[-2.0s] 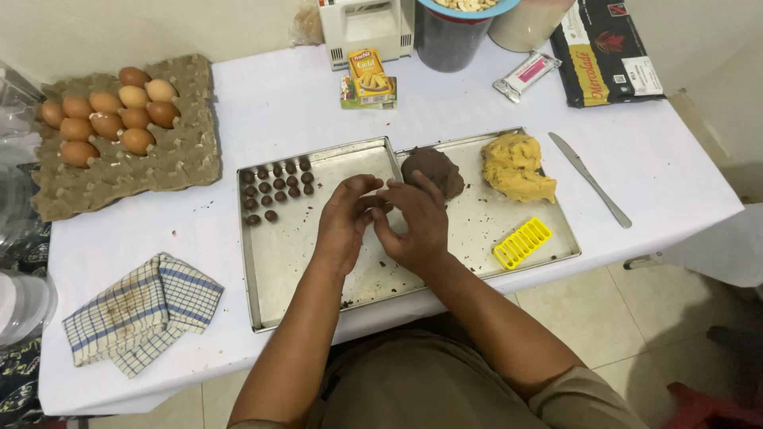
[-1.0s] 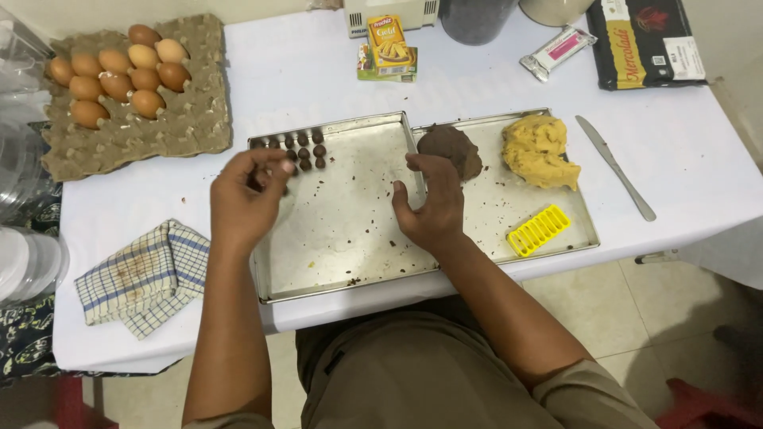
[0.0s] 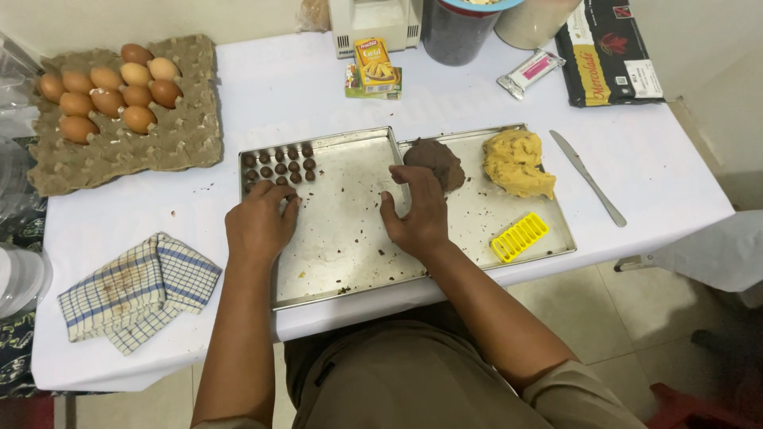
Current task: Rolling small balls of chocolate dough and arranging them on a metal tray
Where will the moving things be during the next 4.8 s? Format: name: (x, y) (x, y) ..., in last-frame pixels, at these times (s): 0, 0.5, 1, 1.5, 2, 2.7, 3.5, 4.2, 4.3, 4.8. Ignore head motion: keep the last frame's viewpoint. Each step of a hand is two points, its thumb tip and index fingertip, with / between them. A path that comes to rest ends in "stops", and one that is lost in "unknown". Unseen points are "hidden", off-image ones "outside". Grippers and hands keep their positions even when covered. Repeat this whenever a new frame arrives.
small chocolate dough ball: hidden hidden hidden hidden hidden hidden hidden (449, 198) (451, 201) (438, 221)
left hand: (295, 201)/(292, 196) (363, 195)/(359, 185) (395, 214)/(399, 207) (394, 210)/(399, 204) (393, 208)/(399, 205) (394, 209)/(399, 205) stops
right hand: (390, 193)/(391, 170) (392, 191)/(392, 171) (443, 180)/(469, 143) (432, 200)/(462, 160) (446, 185)/(451, 184) (439, 197)/(461, 181) (445, 195)/(444, 186) (449, 208)/(464, 192) (448, 212)/(457, 197) (437, 231)/(430, 212)

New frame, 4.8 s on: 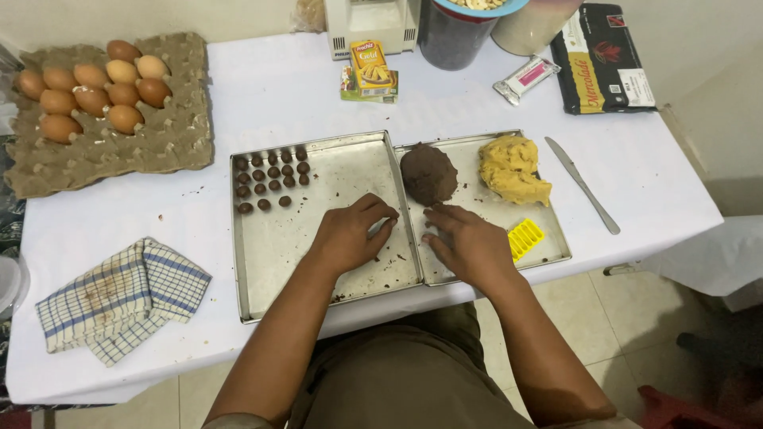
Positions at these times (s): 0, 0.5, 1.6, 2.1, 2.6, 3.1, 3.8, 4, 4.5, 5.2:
small chocolate dough ball: (433, 229) (433, 230) (365, 200) hidden hidden hidden (364, 196) (378, 187) stops
left hand: (391, 222)/(394, 217) (390, 220)/(393, 216) (343, 162)/(373, 185) (277, 164)/(348, 142) (270, 162)/(338, 135) (312, 164)/(371, 149) (335, 162)/(366, 143) (368, 176)/(384, 169) (375, 179)/(379, 171) (372, 179)/(380, 177)
right hand: (432, 239)/(425, 220) (440, 238)/(431, 222) (368, 210)/(361, 203) (352, 223)/(341, 188) (346, 252)/(325, 215) (352, 236)/(341, 187) (373, 201)/(365, 184) (382, 191)/(383, 176) (382, 191)/(384, 184) (396, 188)/(391, 182)

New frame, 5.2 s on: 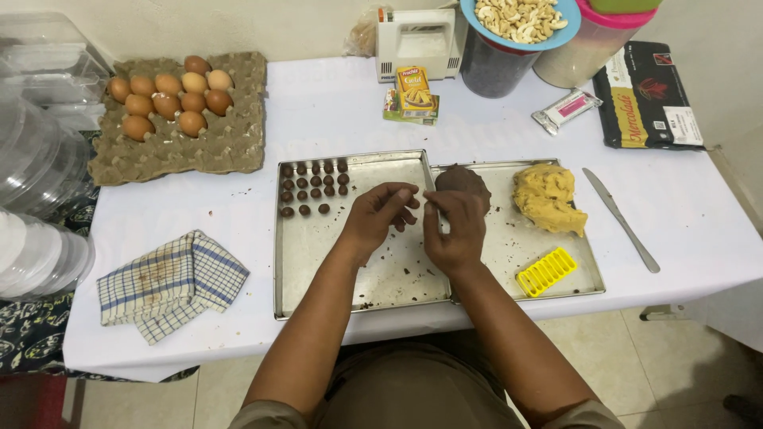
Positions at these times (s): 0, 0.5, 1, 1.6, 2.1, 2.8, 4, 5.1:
left hand: (408, 192)/(416, 191) (410, 196)/(413, 190) (412, 196)/(414, 198) (341, 167)/(398, 154) (325, 173)/(389, 150) (323, 175)/(388, 151) (308, 174)/(366, 150) (326, 176)/(391, 159)
right hand: (431, 203)/(427, 196) (478, 196)/(466, 194) (416, 213)/(421, 197) (378, 244)/(370, 217) (380, 239)/(375, 201) (384, 235)/(376, 197) (370, 259)/(353, 226) (371, 245)/(362, 212)

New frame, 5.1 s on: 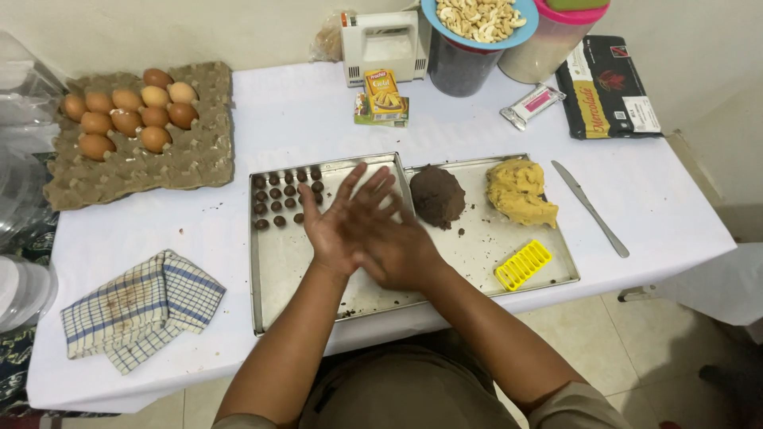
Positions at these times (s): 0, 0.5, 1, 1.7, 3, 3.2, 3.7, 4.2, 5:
small chocolate dough ball: hidden hidden (365, 194) (286, 193) (309, 211) (312, 212) stops
left hand: (298, 187)/(363, 166) (288, 186)/(348, 159) (347, 180)/(366, 186) (286, 211)/(296, 200) (306, 222)/(309, 202) (313, 221)/(312, 210) (322, 223)/(318, 207) (315, 213)/(312, 199) (397, 220)/(399, 191)
right hand: (349, 254)/(337, 221) (363, 267)/(340, 232) (380, 253)/(364, 210) (393, 235)/(387, 224) (399, 224)/(393, 212) (402, 219)/(397, 206) (409, 217)/(407, 209) (438, 200)/(441, 194) (430, 230)/(457, 183)

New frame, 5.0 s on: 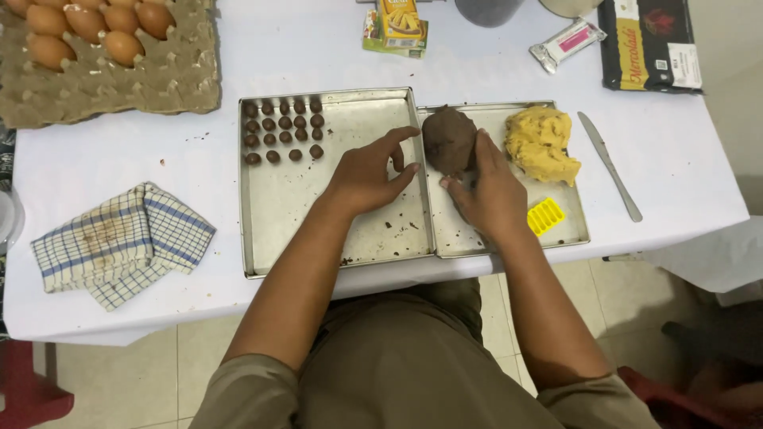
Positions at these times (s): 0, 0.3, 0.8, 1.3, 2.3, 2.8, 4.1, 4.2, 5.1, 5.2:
small chocolate dough ball: hidden hidden (473, 178) (480, 180) (430, 165) (414, 155) (409, 158) (410, 159) (401, 172) hidden
left hand: (410, 167)/(414, 134) (409, 168)/(413, 135) (412, 165)/(414, 137) (408, 163)/(414, 139) (424, 174)/(432, 159) (413, 154)/(415, 143) (407, 152)/(414, 164) (409, 148)/(417, 160) (384, 116)/(434, 129) (384, 114)/(430, 126)
right hand: (442, 182)/(478, 131) (445, 179)/(483, 144) (456, 179)/(476, 167) (478, 183)/(485, 181) (434, 169)/(429, 162) (435, 162)/(443, 150) (420, 162)/(440, 136) (413, 168)/(430, 140) (404, 173)/(405, 157) (392, 178)/(389, 155)

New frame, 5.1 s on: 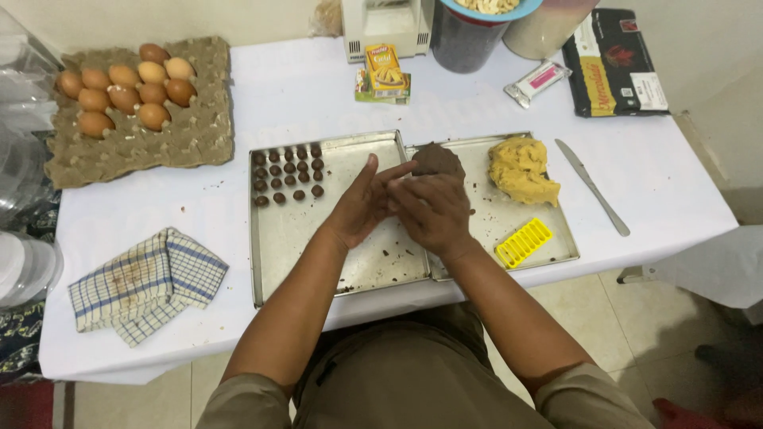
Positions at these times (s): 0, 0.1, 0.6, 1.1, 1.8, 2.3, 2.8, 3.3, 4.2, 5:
small chocolate dough ball: (389, 200) hidden hidden hidden hidden hidden hidden hidden hidden (360, 196)
left hand: (370, 153)/(416, 161) (369, 152)/(413, 159) (315, 162)/(378, 146) (279, 171)/(342, 133) (281, 168)/(339, 132) (292, 167)/(350, 133) (295, 166)/(356, 136) (332, 159)/(349, 171) (300, 165)/(355, 149) (294, 168)/(348, 147)
right hand: (392, 200)/(390, 186) (381, 206)/(375, 186) (362, 246)/(345, 203) (361, 257)/(336, 224) (357, 267)/(335, 227) (362, 225)/(351, 186) (349, 246)/(334, 203) (363, 231)/(348, 198) (351, 254)/(333, 213) (368, 221)/(356, 184)

